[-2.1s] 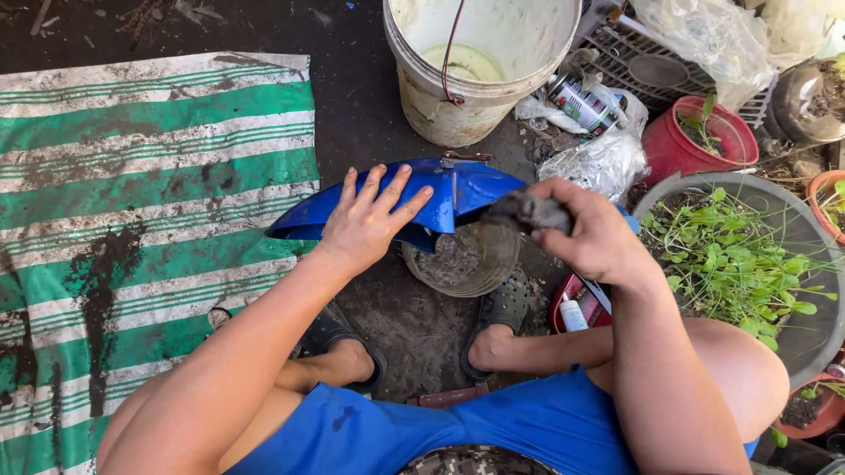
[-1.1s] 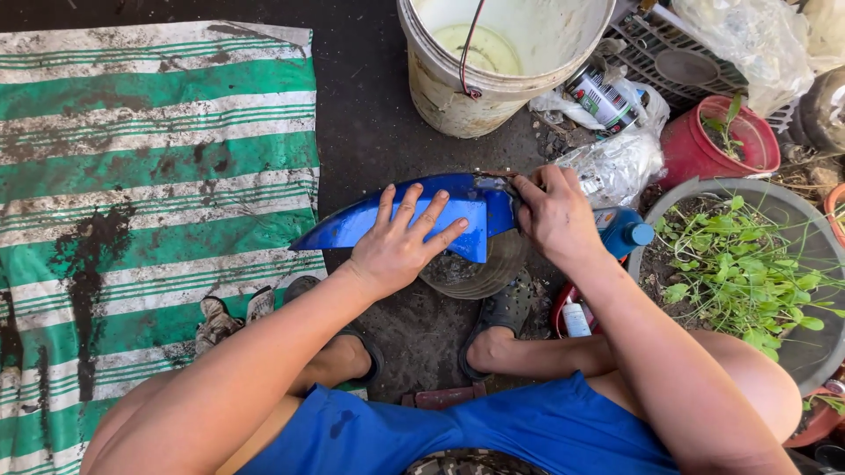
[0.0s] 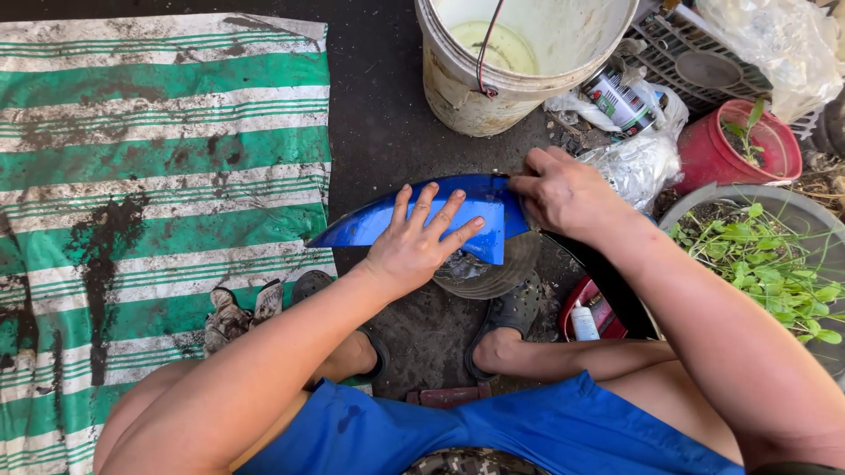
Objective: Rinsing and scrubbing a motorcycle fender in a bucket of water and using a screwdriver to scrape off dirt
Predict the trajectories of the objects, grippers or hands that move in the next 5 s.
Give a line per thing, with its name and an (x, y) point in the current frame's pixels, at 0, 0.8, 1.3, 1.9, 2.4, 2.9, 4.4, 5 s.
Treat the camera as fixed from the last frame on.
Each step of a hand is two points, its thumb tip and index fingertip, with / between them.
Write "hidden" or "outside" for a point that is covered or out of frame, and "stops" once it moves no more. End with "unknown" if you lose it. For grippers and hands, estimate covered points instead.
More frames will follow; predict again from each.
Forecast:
blue and black motorcycle fender: (486, 214) (487, 213) (490, 213) (490, 218) (489, 211) (481, 217) (475, 210) (469, 216)
dirty gray rag: (526, 205) (512, 210) (509, 226) (520, 223) (514, 231) (532, 222) (464, 237) (541, 208)
left hand: (447, 240)/(482, 219) (446, 237)/(481, 220) (439, 234)/(479, 218) (439, 237)/(480, 220) (472, 260)/(474, 226) (466, 238)/(468, 247) (437, 217)/(461, 226) (474, 253)/(474, 247)
right hand: (524, 194)/(512, 189) (512, 205)/(506, 187) (513, 226)/(505, 212) (530, 233)/(519, 226) (516, 226)/(506, 221) (551, 207)/(538, 194) (468, 267)/(455, 255) (553, 227)/(541, 206)

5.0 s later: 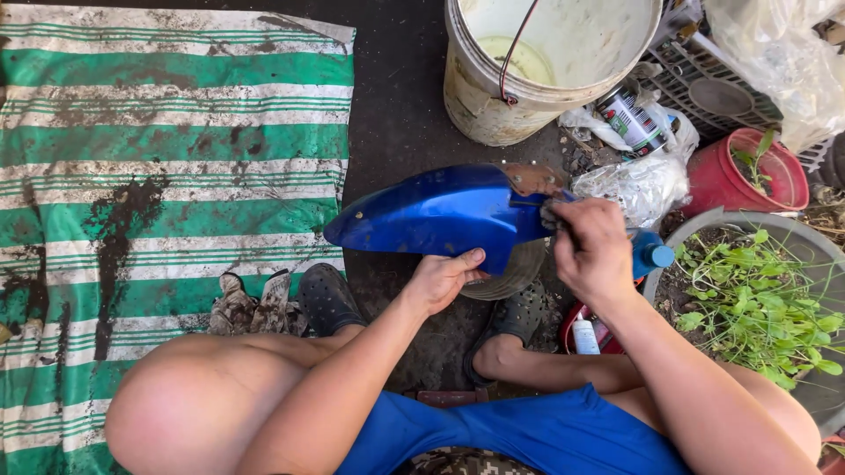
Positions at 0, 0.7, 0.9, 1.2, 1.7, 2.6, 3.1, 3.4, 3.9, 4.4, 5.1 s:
blue and black motorcycle fender: (482, 218) (484, 221) (484, 223) (486, 228) (481, 201) (392, 115) (374, 107) (377, 108) (381, 116) (351, 79) (397, 97)
dirty gray rag: (554, 211) (546, 223) (555, 238) (541, 249) (488, 264) (469, 233) (482, 255) (472, 243) (456, 261) (503, 265) (543, 221)
orange-handled screwdriver with bent tip: hidden hidden hidden hidden hidden hidden hidden hidden hidden (494, 236) (523, 158)
left hand: (484, 254)/(484, 248) (473, 263)/(475, 260) (471, 267)/(474, 261) (474, 271)/(477, 260) (464, 218)/(467, 206) (312, 125)/(353, 119) (291, 124)/(336, 119) (299, 138)/(342, 127) (324, 146)/(358, 135) (281, 107)/(316, 100) (322, 119)/(358, 111)
right hand: (565, 230)/(555, 209) (547, 249)/(541, 224) (555, 260)/(560, 227) (535, 270)/(546, 230) (499, 294)/(483, 283) (463, 235)/(469, 225) (479, 269)/(487, 263) (458, 257)/(468, 260) (460, 275)/(467, 261) (512, 252)/(497, 232) (564, 175)/(555, 160)

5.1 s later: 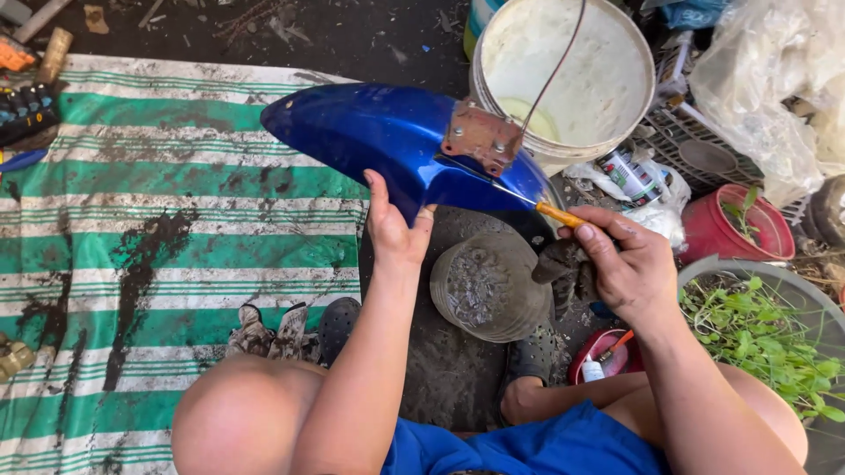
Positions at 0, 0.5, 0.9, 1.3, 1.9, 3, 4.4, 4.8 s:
blue and black motorcycle fender: (429, 152) (450, 151) (454, 154) (457, 157) (457, 157) (451, 149) (451, 169) (455, 168)
dirty gray rag: (562, 264) (567, 259) (537, 255) (541, 262) (543, 259) (550, 271) (481, 175) (494, 162)
orange-handled screwdriver with bent tip: (544, 208) (560, 200) (514, 190) (513, 195) (516, 196) (522, 202) (455, 204) (463, 168)
left hand: (363, 168)/(393, 163) (387, 176)/(409, 178) (390, 179)/(413, 180) (395, 179)/(419, 181) (393, 181)/(416, 184) (384, 168)/(409, 170) (424, 175)/(436, 181) (433, 166)/(443, 165)
right hand: (581, 225)/(572, 211) (596, 215)/(584, 208) (546, 214)/(538, 197) (545, 219)/(539, 200) (551, 218)/(545, 200) (555, 228)/(547, 209) (477, 208)/(498, 196) (501, 185)/(490, 174)

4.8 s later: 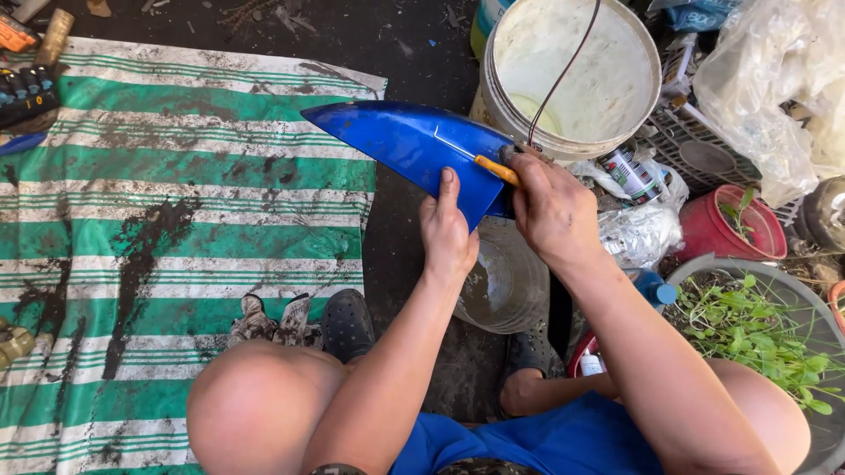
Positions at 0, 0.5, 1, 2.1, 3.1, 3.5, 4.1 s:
blue and black motorcycle fender: (473, 161) (477, 168) (452, 181) (465, 172) (486, 168) (483, 195) (513, 220)
dirty gray rag: (512, 156) (542, 205) (586, 240) (570, 210) (579, 229) (557, 245) (579, 230)
orange-handled screwdriver with bent tip: (482, 161) (503, 205) (613, 175) (553, 252) (579, 243) (551, 272) (641, 186)
left hand: (453, 158)/(460, 158) (427, 172)/(445, 178) (375, 176)/(399, 170) (388, 155)/(418, 144) (376, 157)/(427, 134) (437, 168)/(400, 155) (449, 211)/(448, 204)
right hand: (519, 178)/(509, 167) (553, 225)/(547, 217) (601, 208)/(595, 194) (596, 223)/(570, 223) (557, 270)/(601, 246) (554, 281)/(588, 265) (556, 176)/(606, 210)

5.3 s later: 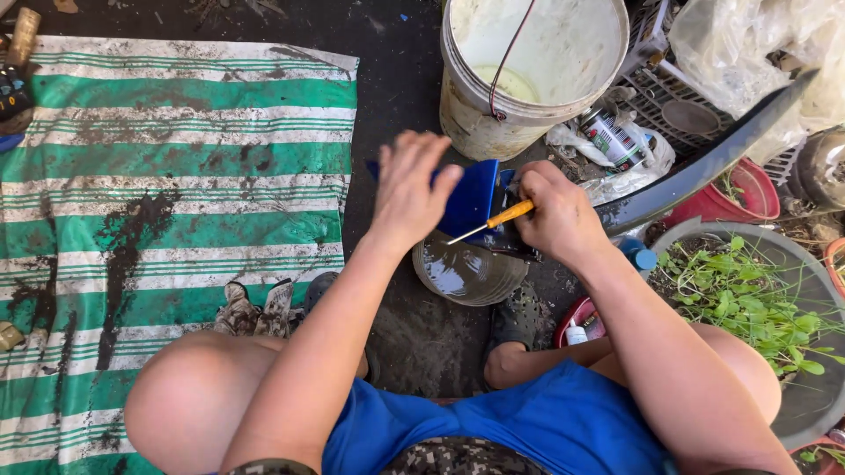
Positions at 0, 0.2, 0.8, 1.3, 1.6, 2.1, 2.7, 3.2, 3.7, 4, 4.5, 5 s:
blue and black motorcycle fender: (482, 201) (483, 217) (483, 220) (488, 211) (486, 210) (484, 208) (487, 210) (496, 218) stops
orange-handled screwdriver with bent tip: (495, 220) (494, 229) (518, 239) (541, 231) (533, 230) (516, 229) (518, 216) (523, 218) (514, 212) stops
left hand: (458, 167)/(448, 138) (483, 176)/(458, 194) (458, 162)/(441, 196) (463, 158)/(442, 194) (468, 159)/(449, 195) (463, 158)/(443, 192) (467, 153)/(444, 193) (486, 166)/(458, 200) stops
right hand: (518, 210)/(532, 204) (509, 218)/(524, 213) (541, 241)/(536, 235) (581, 248)/(555, 230) (582, 248)/(549, 223) (559, 249)/(529, 223) (538, 229)/(524, 215) (545, 231)/(532, 223) (537, 226)/(520, 224) (535, 219)/(522, 221) (533, 223)/(526, 225) (530, 223)/(528, 227)

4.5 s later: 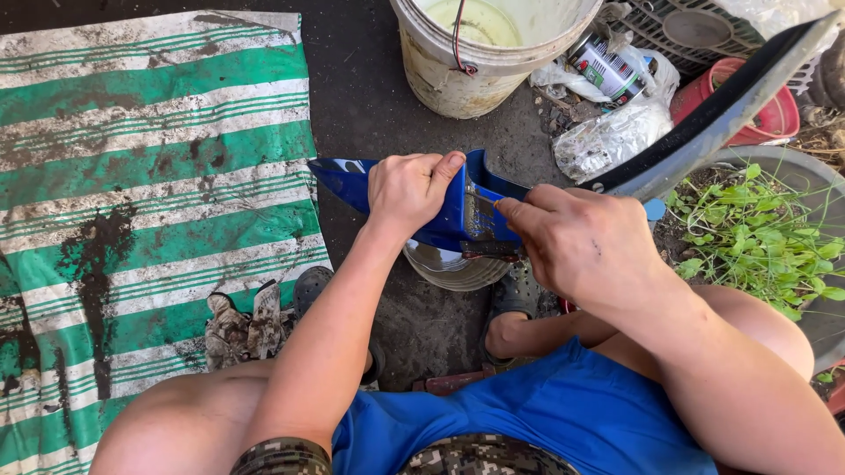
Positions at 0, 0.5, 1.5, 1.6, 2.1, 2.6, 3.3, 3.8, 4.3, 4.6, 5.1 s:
blue and black motorcycle fender: (478, 205) (474, 201) (468, 196) (469, 198) (466, 195) (465, 196) (463, 192) (461, 192) (464, 196) stops
dirty gray rag: hidden hidden hidden hidden hidden hidden hidden (568, 263) (550, 271) (554, 275) (540, 279)
orange-handled screwdriver with bent tip: (494, 203) (489, 208) (498, 203) (510, 205) (505, 208) (514, 216) (508, 224) (523, 221) (501, 222) (497, 217) (495, 226)
left hand: (458, 146)/(428, 191) (455, 143)/(423, 188) (441, 139)/(418, 183) (442, 140)/(418, 186) (440, 142)/(415, 183) (439, 141)/(412, 184) (433, 135)/(418, 173) (433, 135)/(414, 179) (436, 131)/(414, 182) stops
right hand: (515, 214)/(507, 214) (511, 213)/(509, 216) (523, 213)/(511, 213) (533, 215)/(523, 212) (535, 222)/(514, 208) (547, 227)/(523, 214) (538, 232)/(516, 220) (562, 233)/(533, 213) (526, 226)/(505, 214) (518, 222)/(496, 211) (513, 232)/(496, 224)

